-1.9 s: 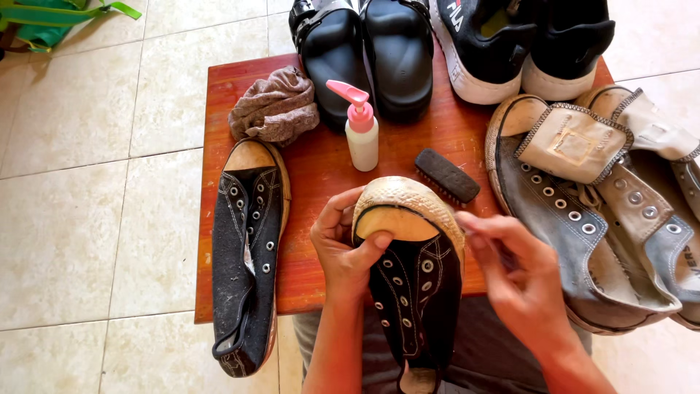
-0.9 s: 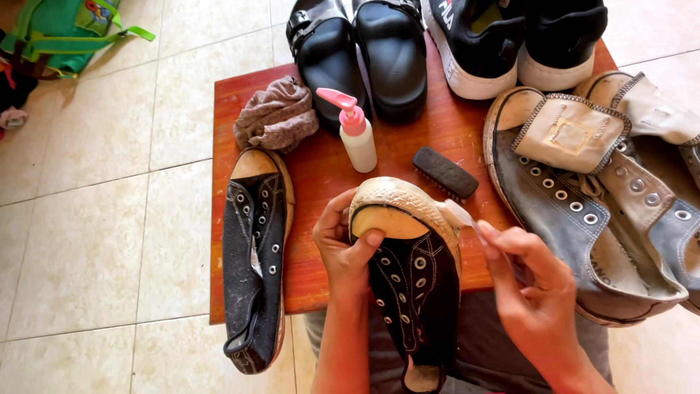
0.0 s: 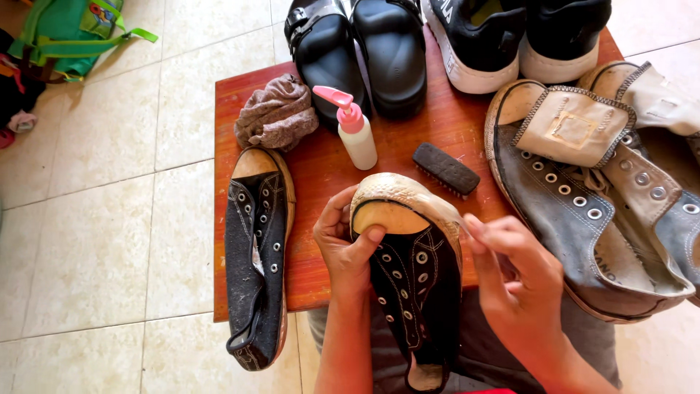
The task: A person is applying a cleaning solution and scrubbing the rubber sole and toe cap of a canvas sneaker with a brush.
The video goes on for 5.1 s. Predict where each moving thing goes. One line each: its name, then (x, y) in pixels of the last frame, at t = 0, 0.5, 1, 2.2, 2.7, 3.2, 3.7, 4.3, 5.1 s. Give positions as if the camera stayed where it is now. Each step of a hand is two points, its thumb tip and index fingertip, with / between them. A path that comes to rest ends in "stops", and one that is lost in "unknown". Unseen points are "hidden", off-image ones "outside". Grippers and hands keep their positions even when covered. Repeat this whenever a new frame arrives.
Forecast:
toothbrush: (472, 233) (474, 238) (469, 236) (494, 243) (490, 246) (494, 246) (494, 248) (491, 238) (474, 251)
right hand: (468, 243)/(462, 235) (473, 249)/(468, 237) (467, 247)/(461, 236) (495, 253)/(494, 241) (490, 254)/(489, 242) (492, 254)/(494, 244) (492, 257)/(493, 248) (493, 250)/(494, 240) (473, 259)/(471, 250)

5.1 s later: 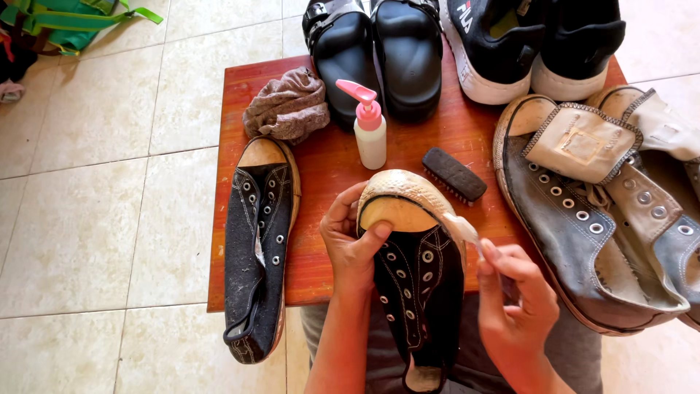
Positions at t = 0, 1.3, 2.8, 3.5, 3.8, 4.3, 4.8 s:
toothbrush: (482, 254) (494, 237) (500, 238) (474, 240) (501, 243) (506, 241) (504, 252)
left hand: (388, 225)/(370, 188) (378, 236)/(366, 192) (382, 237)/(371, 192) (384, 228)/(367, 188) (393, 228)/(376, 188) stops
right hand: (480, 262)/(480, 253) (495, 254)/(498, 244) (500, 255)/(505, 247) (471, 242)/(463, 235) (502, 251)/(504, 247) (505, 249)/(508, 248) (507, 258)/(512, 259)

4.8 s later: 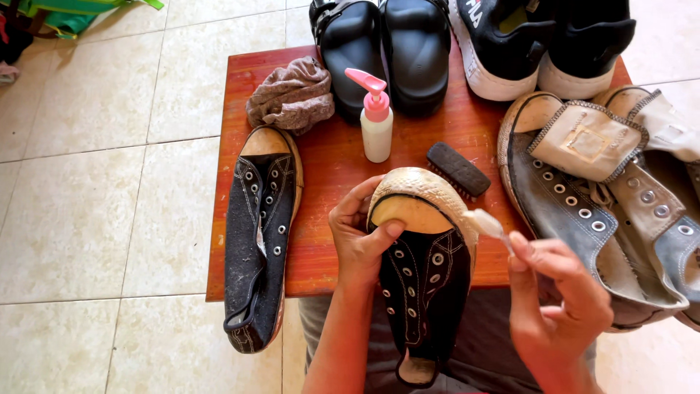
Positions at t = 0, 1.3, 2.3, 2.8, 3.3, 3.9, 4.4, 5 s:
toothbrush: (511, 246) (481, 220) (487, 209) (449, 90) (424, 111) (536, 203) (532, 197) (537, 194)
white bottle with pink pump: (376, 128) (376, 128) (376, 128) (376, 128) (407, 125) (505, 220) stops
right hand: (513, 252)/(519, 253) (481, 229)/(476, 225) (484, 218)/(481, 213) (385, 125)/(421, 46) (389, 129)/(416, 49) (462, 212)/(462, 162) (464, 208)/(455, 173) (466, 207)/(456, 174)

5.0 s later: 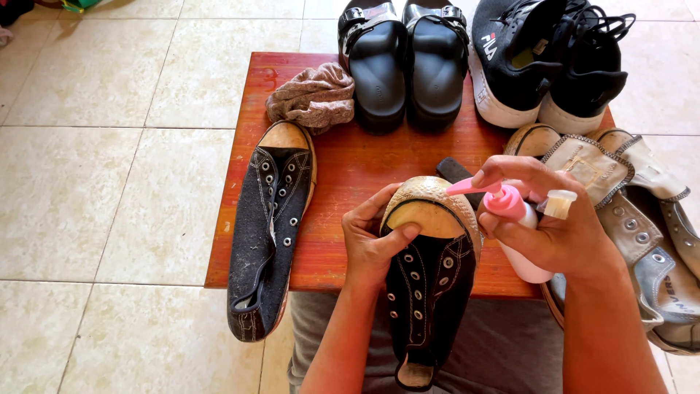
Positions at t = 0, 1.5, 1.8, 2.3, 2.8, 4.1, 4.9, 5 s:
toothbrush: (552, 207) (438, 105) (440, 109) (537, 174) (516, 212) (529, 237) (503, 225) (529, 236)
white bottle with pink pump: (517, 233) (427, 132) stops
left hand: (419, 227)/(409, 188) (415, 240)/(397, 193) (413, 238)/(396, 192) (414, 235)/(402, 192) (415, 240)/(404, 195) (419, 245)/(409, 199) (416, 251)/(401, 202) (418, 250)/(403, 200)
right hand: (485, 214)/(480, 183) (418, 106)/(427, 73) (420, 108)/(433, 74) (515, 175)/(535, 153) (521, 233)/(515, 206) (546, 250)/(533, 233) (520, 241)/(497, 231) (551, 247)/(527, 242)

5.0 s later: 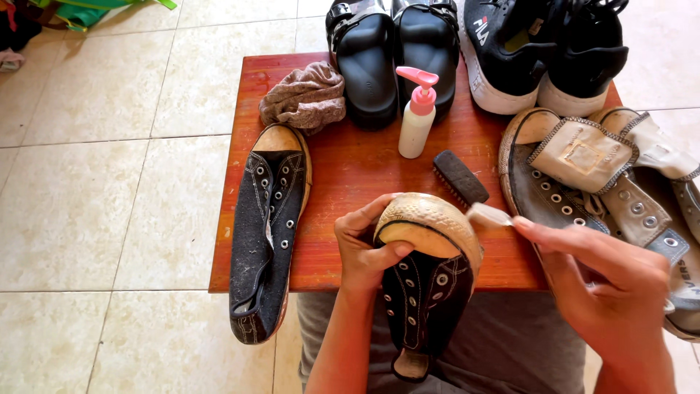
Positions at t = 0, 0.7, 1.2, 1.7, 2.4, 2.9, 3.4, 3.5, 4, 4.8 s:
toothbrush: (520, 225) (471, 214) (496, 211) (491, 218) (486, 236) (483, 237) (482, 239) (498, 252) (497, 258) (482, 235)
left hand: (410, 245)/(395, 195) (421, 253)/(412, 204) (424, 253)/(413, 205) (416, 251)/(404, 202) (392, 230)/(380, 190) (397, 228)/(381, 190) (396, 228)/(380, 188) (399, 229)/(383, 189) (394, 229)/(378, 189) (366, 221)/(376, 207)
right hand: (543, 236)/(518, 232) (516, 221)/(488, 215) (549, 211)/(516, 209) (537, 229)/(510, 217) (498, 245)/(483, 237) (487, 247)/(478, 233) (486, 246)/(476, 236) (501, 257)/(492, 248) (501, 264)/(491, 253) (490, 247)/(481, 227)

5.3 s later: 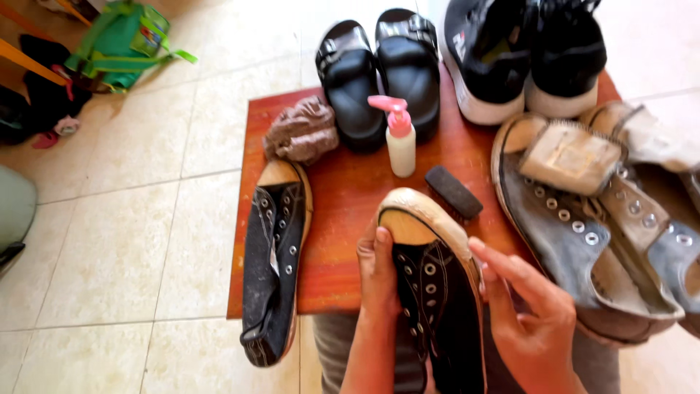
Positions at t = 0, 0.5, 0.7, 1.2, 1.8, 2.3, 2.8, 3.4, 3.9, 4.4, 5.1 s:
black canvas sneaker: (435, 291) (436, 304) (434, 300) (427, 299) stops
toothbrush: (479, 260) (485, 258) (500, 273) (491, 268) (502, 285) (491, 286) (492, 281) (498, 268) (498, 268) (505, 272) (467, 246)
left hand: (380, 225)/(397, 210) (383, 250)/(406, 221) (380, 247)/(403, 218) (375, 246)/(399, 217) (378, 244)/(401, 220) (373, 246)/(399, 221) (380, 242)/(397, 218) (381, 234)/(373, 200) (388, 239)/(397, 224) stops
right hand: (483, 269)/(473, 244) (502, 272)/(497, 247) (506, 285)/(501, 261) (499, 280)/(494, 257) (510, 297)/(505, 276) (501, 294)/(496, 271) (500, 291)/(492, 271) (506, 280)/(500, 257) (509, 272)/(499, 253) (510, 273)/(500, 259) (487, 253)/(474, 246)

